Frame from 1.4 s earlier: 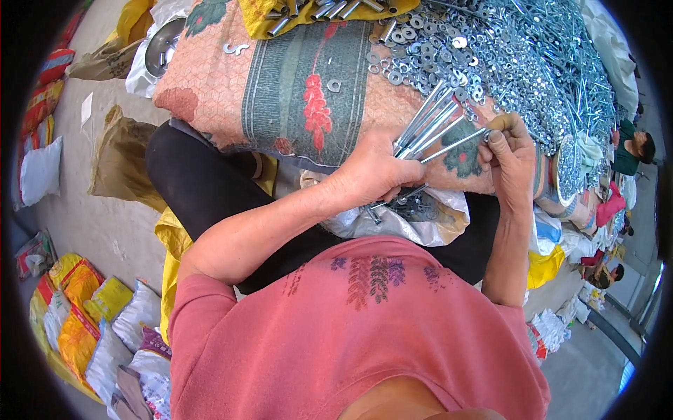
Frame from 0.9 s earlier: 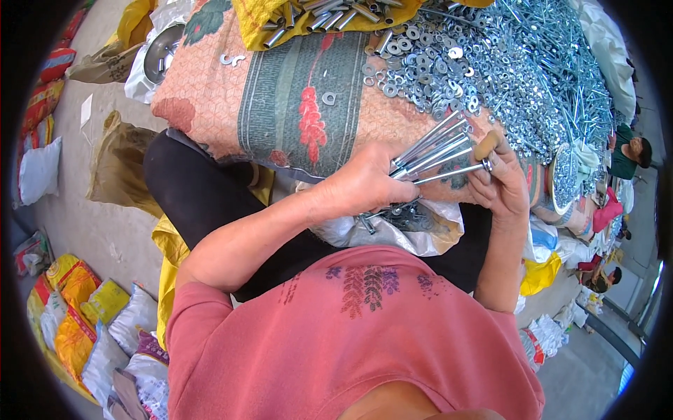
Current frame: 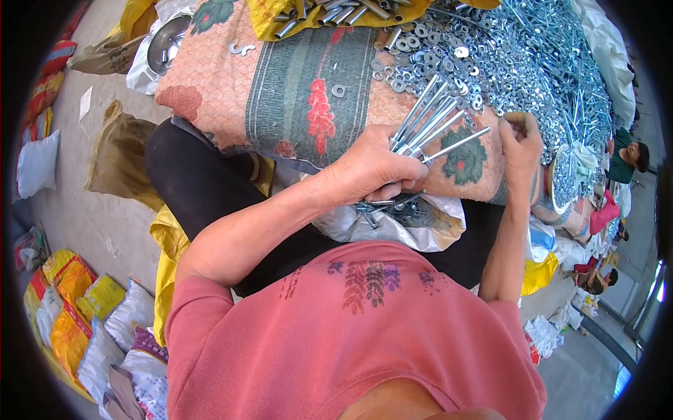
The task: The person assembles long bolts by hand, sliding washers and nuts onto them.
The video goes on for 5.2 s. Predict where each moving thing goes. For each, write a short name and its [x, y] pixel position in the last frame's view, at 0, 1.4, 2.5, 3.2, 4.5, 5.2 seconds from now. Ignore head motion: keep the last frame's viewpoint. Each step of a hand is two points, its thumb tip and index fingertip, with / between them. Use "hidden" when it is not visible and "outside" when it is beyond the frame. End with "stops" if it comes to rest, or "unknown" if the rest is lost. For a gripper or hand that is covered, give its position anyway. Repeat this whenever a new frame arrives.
bunch of long steel bolts: [420, 124] [422, 141] [425, 142] [432, 149] [418, 133] [417, 132]
long steel bolt with sleeve: [446, 149] [442, 169] [441, 172] [451, 173] [442, 154] [442, 152]
left hand: [425, 175]/[419, 167] [418, 192]/[426, 175] [418, 192]/[424, 176] [428, 196]/[430, 184] [418, 180]/[420, 166] [422, 177]/[423, 167]
right hand: [499, 122]/[503, 120] [494, 154]/[496, 146] [488, 154]/[486, 139] [521, 133]/[524, 124] [521, 110]/[525, 90] [505, 121]/[506, 117]

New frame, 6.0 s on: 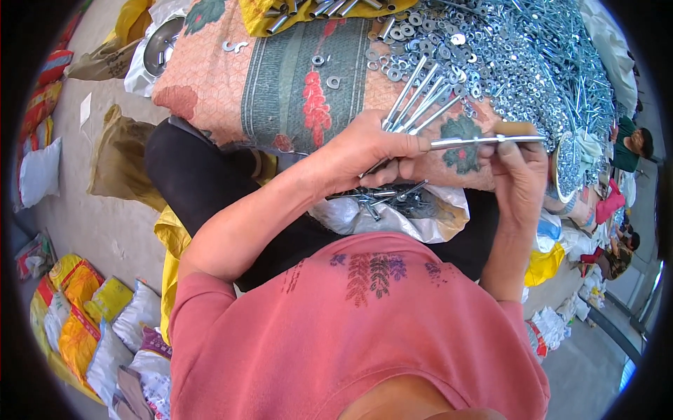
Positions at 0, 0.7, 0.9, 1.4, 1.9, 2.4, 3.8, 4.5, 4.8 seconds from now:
bunch of long steel bolts: [412, 108] [411, 116] [408, 109] [418, 120] [414, 104] [410, 108] [383, 105] [416, 98] [406, 105]
long steel bolt with sleeve: [487, 140] [468, 148] [465, 136] [467, 139] [467, 138] [461, 136] hidden hidden hidden
left hand: [431, 151]/[424, 152] [420, 157]/[414, 152] [421, 154]/[416, 148] [425, 150]/[419, 149] [422, 152]/[414, 147] [418, 153]/[411, 149] [402, 111]/[408, 121] [423, 136]/[420, 136] [422, 144]/[416, 142]
right hand: [502, 143]/[499, 127] [472, 140]/[472, 112] [473, 141]/[469, 115] [461, 135]/[467, 107] [494, 122]/[474, 108] [484, 131]/[467, 110] [378, 168]/[414, 122] [461, 97]/[469, 89] [466, 85]/[467, 82]

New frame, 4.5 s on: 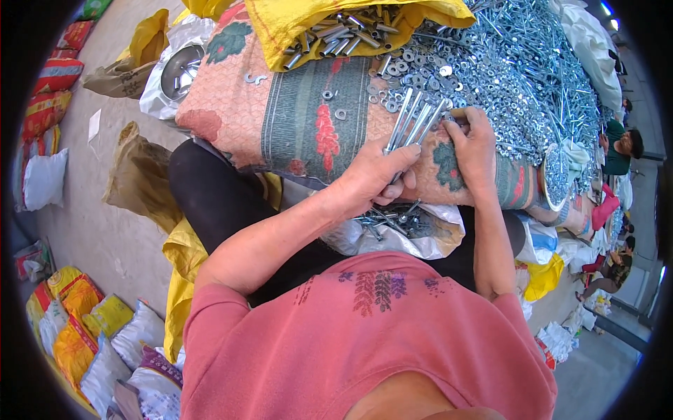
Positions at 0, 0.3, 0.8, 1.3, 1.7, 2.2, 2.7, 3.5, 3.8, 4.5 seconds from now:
bunch of long steel bolts: [410, 126] [402, 133] [405, 134] [418, 149] [425, 163] [422, 158] [429, 143] [437, 160] [417, 148] [416, 130]
long steel bolt with sleeve: hidden [429, 136] [430, 138] [438, 159] [445, 173] [448, 174] [452, 161] [458, 175] [457, 167] [465, 159]
left hand: [417, 159]/[416, 160] [418, 166]/[412, 165] [418, 165]/[414, 167] [422, 181]/[418, 182] [425, 193]/[422, 191] [426, 194]/[428, 190] [432, 185]/[430, 185] [439, 199]/[435, 200] [429, 188]/[433, 189] [421, 172]/[417, 174]
right hand: [451, 123]/[458, 115] [455, 111]/[455, 109] [472, 138]/[471, 135] [468, 134]/[467, 129] [473, 149]/[468, 146] [473, 171]/[478, 157] [497, 128]/[499, 124] [492, 157]/[494, 150] [453, 173]/[457, 148] [469, 151]/[465, 139]

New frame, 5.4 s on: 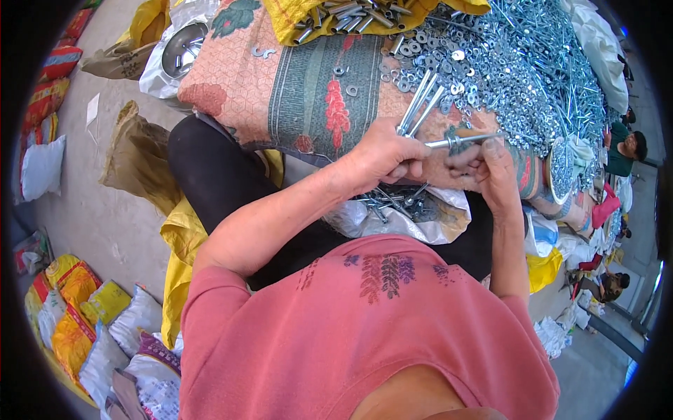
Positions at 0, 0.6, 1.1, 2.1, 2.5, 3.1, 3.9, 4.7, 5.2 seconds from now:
bunch of long steel bolts: [417, 109] [416, 108] [445, 154] [408, 113] [422, 131] [416, 121] [431, 140] [433, 138] [427, 129]
long steel bolt with sleeve: [462, 140] [463, 136] [469, 153] hidden hidden hidden hidden hidden hidden
long steel bolt with sleeve: hidden hidden hidden hidden hidden [444, 132] [450, 157] [460, 158] [453, 148]
left hand: [428, 156]/[423, 156] [429, 155]/[424, 156] [425, 169]/[431, 161] [429, 136]/[427, 131] [432, 142]/[438, 136] [432, 160]/[425, 155] [431, 174]/[425, 174] [436, 174]/[442, 164] [437, 164]/[432, 165]
right hand: [489, 139]/[459, 128] [465, 165]/[456, 156] [461, 149]/[453, 155] [479, 126]/[478, 116] [478, 131]/[480, 125] [482, 120]/[481, 113] [481, 132]/[474, 129] [491, 150]/[497, 140] [505, 122]/[507, 122]

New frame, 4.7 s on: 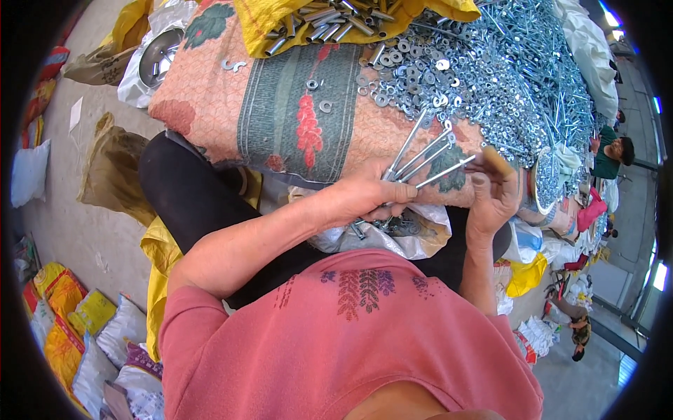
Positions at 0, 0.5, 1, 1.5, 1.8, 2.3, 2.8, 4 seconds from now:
bunch of long steel bolts: [413, 153] [407, 144] [410, 149] [409, 141] [407, 139] [402, 139] [404, 140] [412, 140]
long steel bolt with sleeve: [442, 174] [435, 164] [436, 171] [462, 168] [454, 166] [450, 170] [453, 171] [445, 175]
left hand: [416, 192]/[423, 180] [416, 182]/[412, 182] [415, 187]/[416, 185] [418, 178]/[416, 181] [412, 175]/[408, 179] [408, 178]/[404, 181] [408, 179]/[407, 182] [400, 176]/[400, 173]
right hand: [475, 165]/[482, 154] [490, 133]/[492, 133] [470, 153]/[473, 143] [465, 172]/[461, 158] [444, 165]/[442, 157] [473, 161]/[458, 146] [479, 160]/[453, 144] [448, 178]/[440, 169]

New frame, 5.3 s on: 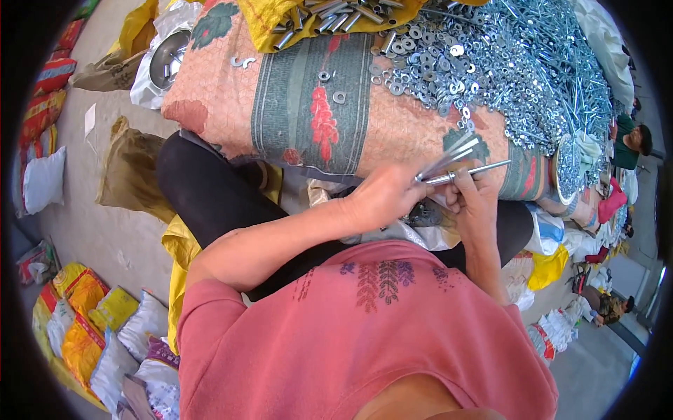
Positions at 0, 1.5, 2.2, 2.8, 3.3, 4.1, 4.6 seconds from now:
bunch of long steel bolts: [444, 160] [425, 135] [430, 144] [427, 134] [428, 137] [426, 130] [422, 129]
long steel bolt with sleeve: hidden [443, 147] [445, 159] [450, 152] [447, 156] [480, 155] [479, 155]
left hand: [429, 189]/[428, 178] [424, 166]/[421, 172] [424, 175]/[423, 174] [432, 169]/[428, 172] [428, 173]/[426, 174] [434, 162]/[431, 170] [440, 165]/[434, 166]
right hand: [459, 170]/[452, 171] [480, 136]/[483, 120] [475, 145]/[474, 137] [493, 111]/[499, 101] [476, 149]/[471, 136] [471, 162]/[470, 144] [465, 158]/[461, 144]

